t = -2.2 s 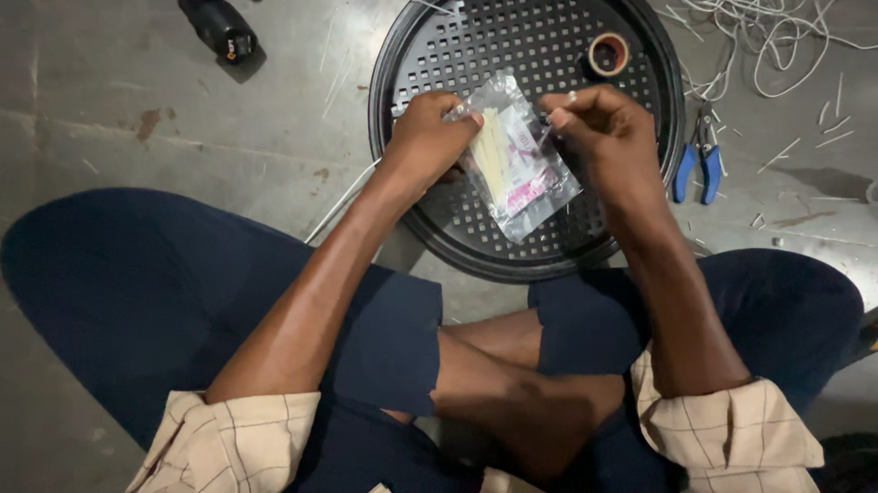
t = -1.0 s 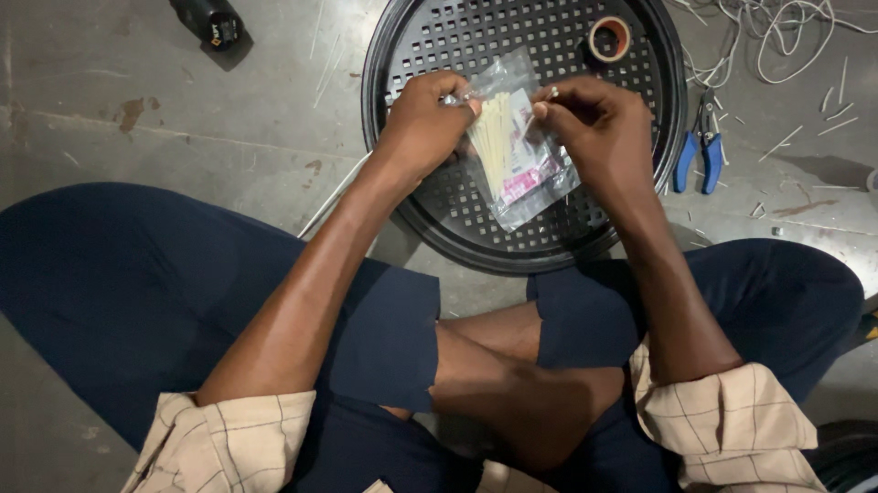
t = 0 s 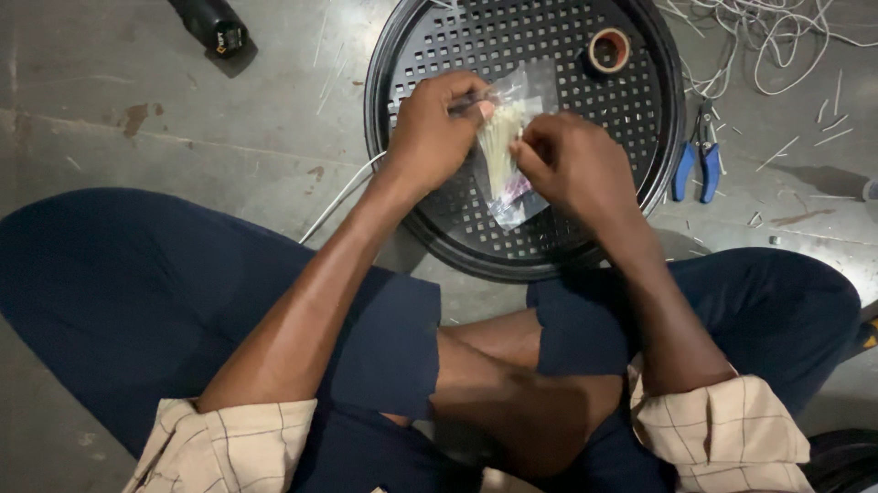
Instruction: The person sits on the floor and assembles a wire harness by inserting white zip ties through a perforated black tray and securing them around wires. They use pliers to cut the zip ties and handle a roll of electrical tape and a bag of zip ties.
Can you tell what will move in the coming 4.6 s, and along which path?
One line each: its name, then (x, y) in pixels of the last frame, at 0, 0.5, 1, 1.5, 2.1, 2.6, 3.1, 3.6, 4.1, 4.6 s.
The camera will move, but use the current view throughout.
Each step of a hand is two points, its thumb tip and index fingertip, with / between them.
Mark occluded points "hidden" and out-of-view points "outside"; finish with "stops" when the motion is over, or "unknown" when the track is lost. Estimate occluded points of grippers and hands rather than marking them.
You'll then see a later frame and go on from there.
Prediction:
clear plastic bag of zip ties: (510, 142) (513, 139) (517, 143) (518, 140) (493, 154) (494, 202) (495, 195) (495, 145) (427, 92) (136, 54)
blue-handled cutting pliers: (701, 151) (701, 151) (701, 151) (701, 151) (683, 168) (703, 137) (607, 67) (512, 116) (415, 74) (101, 26)
roll of black electrical tape with orange core: (608, 52) (608, 52) (608, 52) (608, 52) (608, 52) (608, 52) (602, 50) (495, 82) (371, 37) (66, 18)
left hand: (493, 105)/(490, 96) (498, 107)/(501, 93) (493, 106)/(489, 104) (493, 108)/(484, 91) (469, 119)/(464, 110) (485, 152)/(489, 149) (490, 153)/(491, 141) (477, 59)/(466, 73) (404, 20)/(390, 25) outside/(100, 2)
right hand: (515, 149)/(528, 144) (518, 143)/(539, 145) (517, 145)/(549, 111) (532, 132)/(534, 129) (674, 171)/(704, 157) (696, 153)/(720, 140) (593, 82)/(621, 32) (506, 126)/(527, 61) (451, 151)/(492, 58) (476, 157)/(498, 98)

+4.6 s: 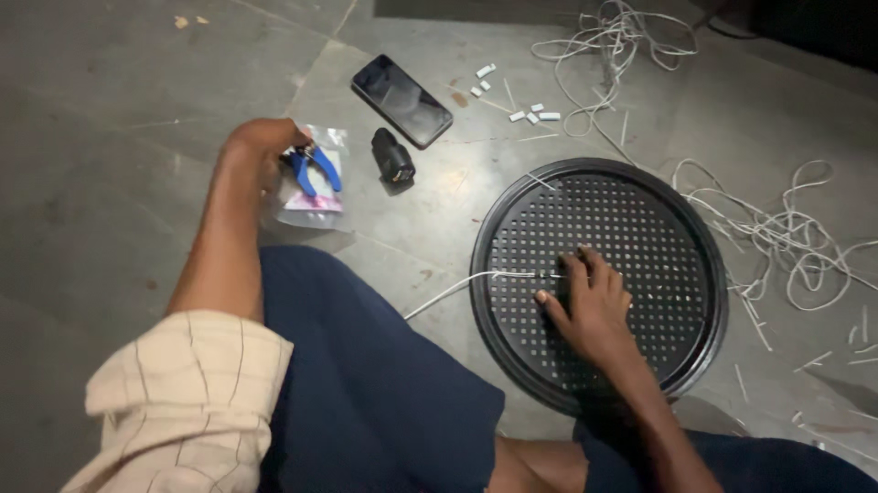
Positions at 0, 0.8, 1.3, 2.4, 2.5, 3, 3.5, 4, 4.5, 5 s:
clear plastic bag of zip ties: (314, 179) (387, 260) stops
blue-handled cutting pliers: (310, 162) (322, 179) (322, 179) (322, 179) (322, 179) (316, 207) (629, 312) (565, 367) (569, 381) (548, 399)
roll of black electrical tape with orange core: (295, 155) (368, 260) stops
white wire with connector: (473, 277) (473, 277) (473, 277) (557, 293) (506, 299) (498, 284) (512, 309) (531, 303) (521, 306) (499, 302)
left hand: (310, 137)/(306, 147) (401, 162)/(383, 106) (452, 197)/(430, 179) (506, 404)/(501, 416) (517, 409)/(515, 410) (525, 389)/(533, 363) (540, 334)/(541, 341) (531, 317)/(528, 323) (537, 357)/(541, 364) (525, 342)/(523, 352)
right hand: (543, 298)/(569, 257) (540, 296)/(562, 257) (551, 310)/(568, 271) (448, 264)/(457, 244) (358, 239)/(363, 217) (324, 210)/(318, 187) (590, 322)/(599, 305) (546, 362)/(545, 358) (549, 374)/(535, 376) (543, 405)/(549, 390)

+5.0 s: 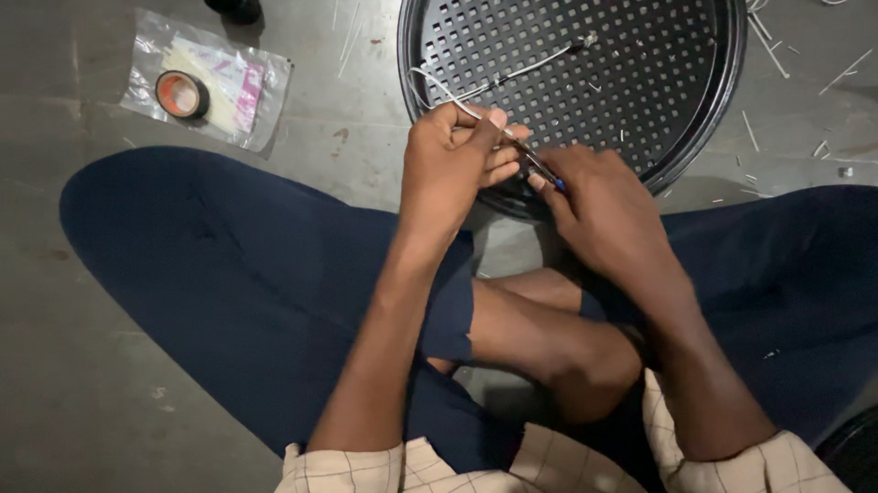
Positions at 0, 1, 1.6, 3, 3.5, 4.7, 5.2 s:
blue-handled cutting pliers: (543, 170) (553, 175) (577, 160) (581, 157) (608, 143) (563, 161) (561, 162)
white wire with connector: (428, 77) (433, 80) (466, 84) (495, 86) (480, 87) (452, 114) (449, 115)
left hand: (497, 111)/(499, 124) (503, 121)/(503, 135) (530, 141)/(529, 152) (529, 162)/(516, 154) (556, 158)/(550, 118) (534, 129)/(522, 132) (536, 126)/(523, 129)
right hand: (538, 185)/(542, 162) (545, 188)/(555, 170) (540, 167)/(543, 162) (563, 162)/(570, 147) (579, 148)/(587, 140) (549, 166)/(558, 145) (548, 169)/(558, 146)

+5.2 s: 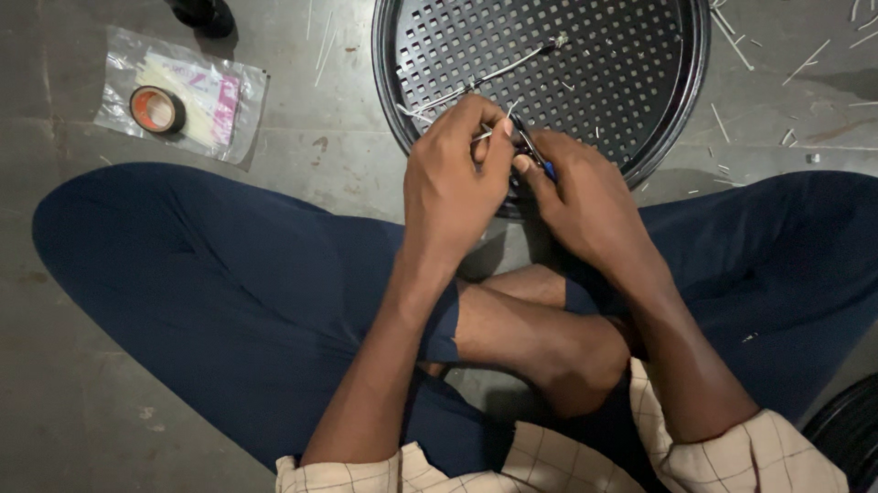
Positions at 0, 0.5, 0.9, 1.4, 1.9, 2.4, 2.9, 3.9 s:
blue-handled cutting pliers: (536, 155) (537, 163) (537, 163) (550, 175) (566, 150) (557, 138) (545, 154) (529, 166)
white wire with connector: (418, 115) (418, 121) (417, 117) (434, 110) (438, 109) (424, 115) stops
left hand: (507, 123)/(494, 126) (506, 132)/(496, 137) (503, 135)/(496, 129) (520, 147)/(494, 144) (517, 134)/(490, 139) (510, 123)/(505, 125) (500, 114)/(487, 118) (508, 125)/(493, 132)
right hand: (522, 164)/(532, 140) (519, 169)/(522, 144) (526, 171)/(546, 163) (525, 182)/(533, 165) (536, 143)/(533, 167) (521, 138)/(512, 141) (524, 147)/(539, 151) (514, 170)/(523, 151)

